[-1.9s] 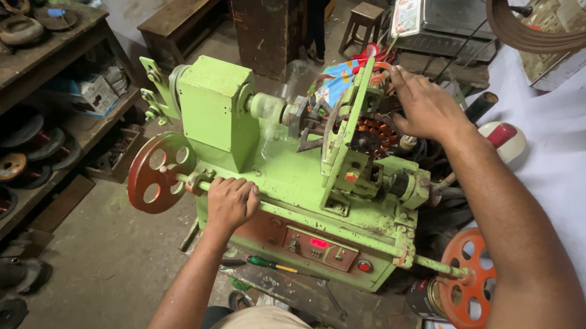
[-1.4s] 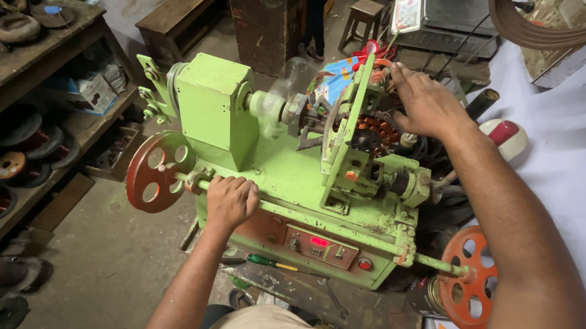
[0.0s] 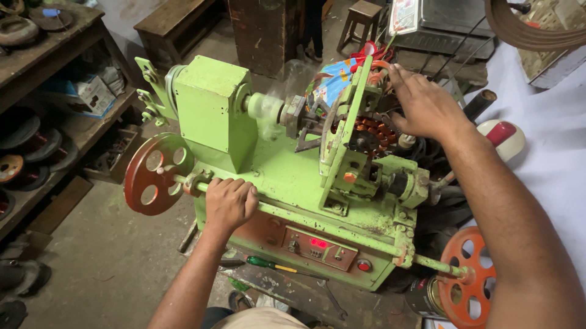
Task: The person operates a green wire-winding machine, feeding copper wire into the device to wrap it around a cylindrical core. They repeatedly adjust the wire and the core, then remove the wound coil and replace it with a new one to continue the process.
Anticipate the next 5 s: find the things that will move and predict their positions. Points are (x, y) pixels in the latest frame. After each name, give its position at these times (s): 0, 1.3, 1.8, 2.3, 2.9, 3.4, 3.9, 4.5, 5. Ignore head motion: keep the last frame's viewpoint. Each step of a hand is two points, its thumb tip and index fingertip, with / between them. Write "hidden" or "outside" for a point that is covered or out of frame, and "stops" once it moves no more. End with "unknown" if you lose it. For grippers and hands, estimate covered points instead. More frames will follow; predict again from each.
perforated metal winding arm: (276, 113) (276, 113) (276, 113) (276, 113) (276, 113) (276, 113) (276, 113) (270, 98) (260, 134)
left hand: (254, 188)/(248, 194) (253, 187)/(248, 194) (254, 188)/(248, 194) (253, 187)/(247, 194) (262, 189)/(243, 205) (261, 191)/(247, 203) (259, 193)/(249, 189) (270, 112)/(263, 121) (288, 161)/(291, 150)
right hand: (395, 119)/(396, 64) (396, 118)/(396, 64) (396, 119)/(397, 66) (396, 120)/(397, 65) (396, 116)/(402, 62) (421, 97)/(427, 67) (408, 116)/(407, 90) (392, 119)/(390, 95) (361, 158)/(359, 133)

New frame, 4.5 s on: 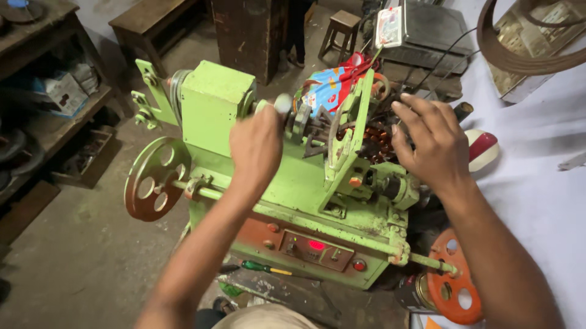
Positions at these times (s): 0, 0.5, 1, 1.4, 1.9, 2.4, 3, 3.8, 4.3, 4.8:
copper-wound stator core: (376, 143) (376, 143) (376, 143) (374, 138) (384, 139) (382, 141) (382, 142) (392, 139) (382, 143) (379, 143)
lever with red handle: (480, 145) (480, 145) (480, 145) (480, 145) (480, 145) (479, 182) (445, 268) stops
perforated metal winding arm: (283, 104) (276, 138) stops
left hand: (277, 118)/(269, 126) (301, 165)/(302, 154) (328, 192)/(327, 162) (334, 183)/(327, 173) (369, 163)/(361, 142) (364, 172)/(366, 139) (366, 170)/(363, 156) (370, 174)/(365, 160) (389, 129)/(393, 124) (381, 131)/(388, 126)
right hand: (397, 126)/(397, 104) (367, 161)/(363, 139) (355, 182)/(344, 162) (353, 186)/(350, 146) (372, 171)/(363, 150) (458, 161)/(466, 180) (409, 134)/(394, 121) (389, 163)/(387, 152) (390, 154)/(382, 142) (384, 161)/(381, 156)

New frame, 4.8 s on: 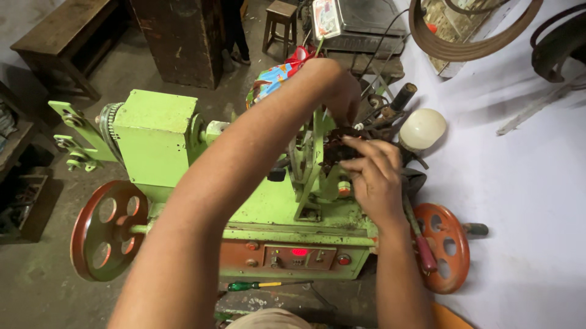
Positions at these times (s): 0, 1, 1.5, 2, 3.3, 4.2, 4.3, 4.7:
lever with red handle: (426, 254) (429, 260) (449, 193) (433, 127) (440, 126) stops
green shaft with orange handwheels: (279, 236) (279, 236) (279, 236) (279, 236) (279, 236) (293, 240) stops
left hand: (342, 131)/(348, 124) (345, 132)/(365, 119) (331, 132)/(340, 123) (325, 132)/(325, 127) (243, 268)/(247, 252) (242, 244)/(231, 229) stops
right hand: (352, 164)/(348, 162) (418, 241)/(419, 237) (419, 167)/(426, 180) (398, 104)/(411, 117) (338, 130)/(312, 127) stops

